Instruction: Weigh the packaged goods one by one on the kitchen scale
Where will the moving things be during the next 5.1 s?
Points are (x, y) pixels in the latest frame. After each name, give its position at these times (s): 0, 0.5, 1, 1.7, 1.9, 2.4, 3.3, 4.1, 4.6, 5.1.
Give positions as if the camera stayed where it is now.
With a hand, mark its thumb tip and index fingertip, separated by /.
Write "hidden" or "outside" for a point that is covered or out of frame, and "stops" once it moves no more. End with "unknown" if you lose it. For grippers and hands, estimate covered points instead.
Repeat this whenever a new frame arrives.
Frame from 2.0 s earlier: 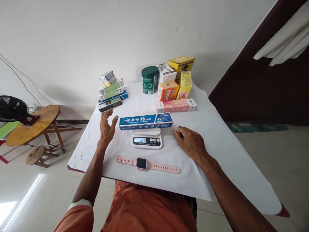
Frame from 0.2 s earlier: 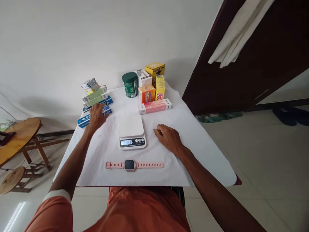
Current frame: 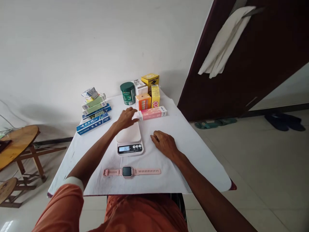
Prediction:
pink toothpaste box: (153, 113) (159, 111) (132, 127) (128, 131) (129, 131) (104, 120) (93, 116) stops
small orange box: (143, 102) (143, 102) (143, 102) (143, 102) (143, 102) (143, 102) (143, 102) (145, 105) (124, 119) (125, 125)
left hand: (137, 119)/(138, 112) (151, 117)/(151, 110) (126, 133)/(125, 125) (120, 129)/(117, 115) (126, 137)/(126, 124) (104, 125)/(102, 117) (126, 110)/(124, 100) (146, 106)/(141, 100) (124, 124)/(119, 113) (124, 128)/(120, 114)

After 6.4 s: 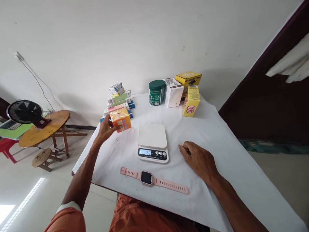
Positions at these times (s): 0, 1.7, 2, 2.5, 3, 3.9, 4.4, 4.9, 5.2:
yellow cartoon snack box: (192, 101) (179, 109) (149, 129) (148, 129) (145, 108) (130, 103) stops
green canister: (157, 92) (157, 92) (157, 92) (157, 92) (157, 92) (157, 92) (154, 94) (154, 96) (149, 117)
right hand: (180, 145)/(188, 154) (181, 114)/(190, 111) (152, 135)/(158, 126) (160, 138)/(165, 121) (149, 111)/(158, 108) unknown

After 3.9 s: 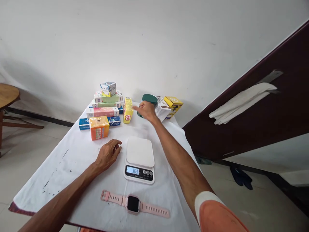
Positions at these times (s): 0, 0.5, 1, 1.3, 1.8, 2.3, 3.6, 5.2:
green canister: (148, 104) (145, 106) (151, 111) (149, 135) (147, 145) (145, 144) (118, 126) (118, 121)
white Super Meal box: (163, 109) (163, 109) (163, 109) (163, 109) (163, 109) (163, 109) (163, 109) (170, 130)
left hand: (120, 147)/(121, 145) (120, 147)/(123, 145) (120, 149)/(126, 144) (119, 150)/(125, 143) (118, 149)/(124, 143) (119, 150)/(123, 145) (117, 155)/(121, 153) (117, 155)/(121, 154)

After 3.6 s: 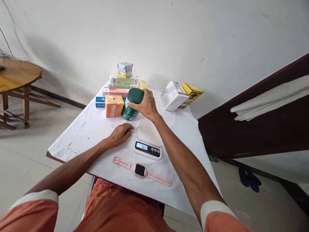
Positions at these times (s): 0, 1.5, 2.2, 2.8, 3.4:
white Super Meal box: (174, 96) (188, 111) (168, 126) (172, 126) (161, 124)
left hand: (129, 131)/(133, 131) (129, 132)/(133, 131) (129, 130)/(132, 129) (167, 127)/(174, 103) (155, 135)/(162, 111)
right hand: (127, 105)/(138, 90) (198, 123)/(209, 115) (205, 129)/(191, 120) (197, 130)/(179, 131) (193, 131)/(179, 134)

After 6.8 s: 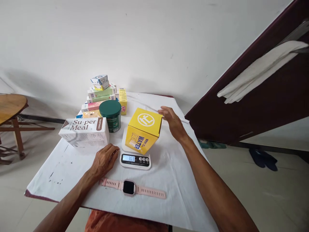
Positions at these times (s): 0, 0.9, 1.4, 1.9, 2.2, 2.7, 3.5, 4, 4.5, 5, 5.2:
green canister: (111, 115) (111, 115) (111, 115) (111, 115) (111, 115) (111, 115) (111, 115) (111, 115) (109, 118) (118, 112) (130, 128)
tall yellow WATER box: (143, 131) (143, 131) (143, 131) (141, 134) (142, 140) (58, 171) (63, 153) (64, 152) (61, 151) stops
left hand: (117, 152)/(120, 152) (119, 149)/(122, 150) (114, 152)/(119, 150) (98, 164)/(101, 162) (52, 175)/(57, 172) (61, 192)/(33, 185) (71, 171)/(53, 160) (72, 175)/(47, 162) (110, 159)/(115, 153) (112, 155)/(117, 154) (113, 156)/(117, 155)
right hand: (164, 112)/(158, 109) (165, 103)/(172, 106) (168, 124)/(162, 126) (137, 145)/(152, 115) (138, 155)/(150, 124) (42, 192)/(57, 150) (61, 169)/(66, 136) (105, 119)/(106, 108) (97, 119)/(109, 104) (110, 113)/(124, 93) (121, 129)/(135, 105)

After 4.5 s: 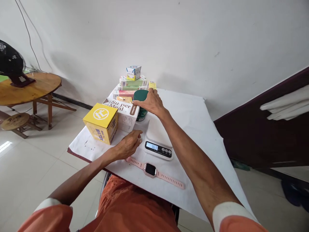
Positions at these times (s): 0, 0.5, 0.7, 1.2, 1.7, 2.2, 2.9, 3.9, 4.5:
yellow cartoon snack box: (152, 86) (152, 86) (152, 86) (152, 86) (152, 86) (152, 86) (152, 86) (152, 86) (167, 91)
green canister: (141, 104) (159, 98) (171, 114) (173, 123) (176, 124) (177, 121) (199, 97) (199, 87) (199, 87)
left hand: (140, 140)/(144, 136) (140, 138)/(143, 138) (140, 139)/(143, 139) (141, 139)/(143, 138) (141, 139)/(143, 138) (141, 139)/(143, 137) (143, 139)/(146, 136) (143, 139)/(146, 138) (142, 142)/(143, 142)
right hand: (131, 103)/(144, 91) (153, 96)/(168, 80) (165, 113)/(180, 93) (167, 122)/(181, 103) (239, 104)/(240, 91) (163, 133)/(177, 119) (188, 103)/(204, 100) (174, 90)/(185, 91) (172, 96)/(176, 89)

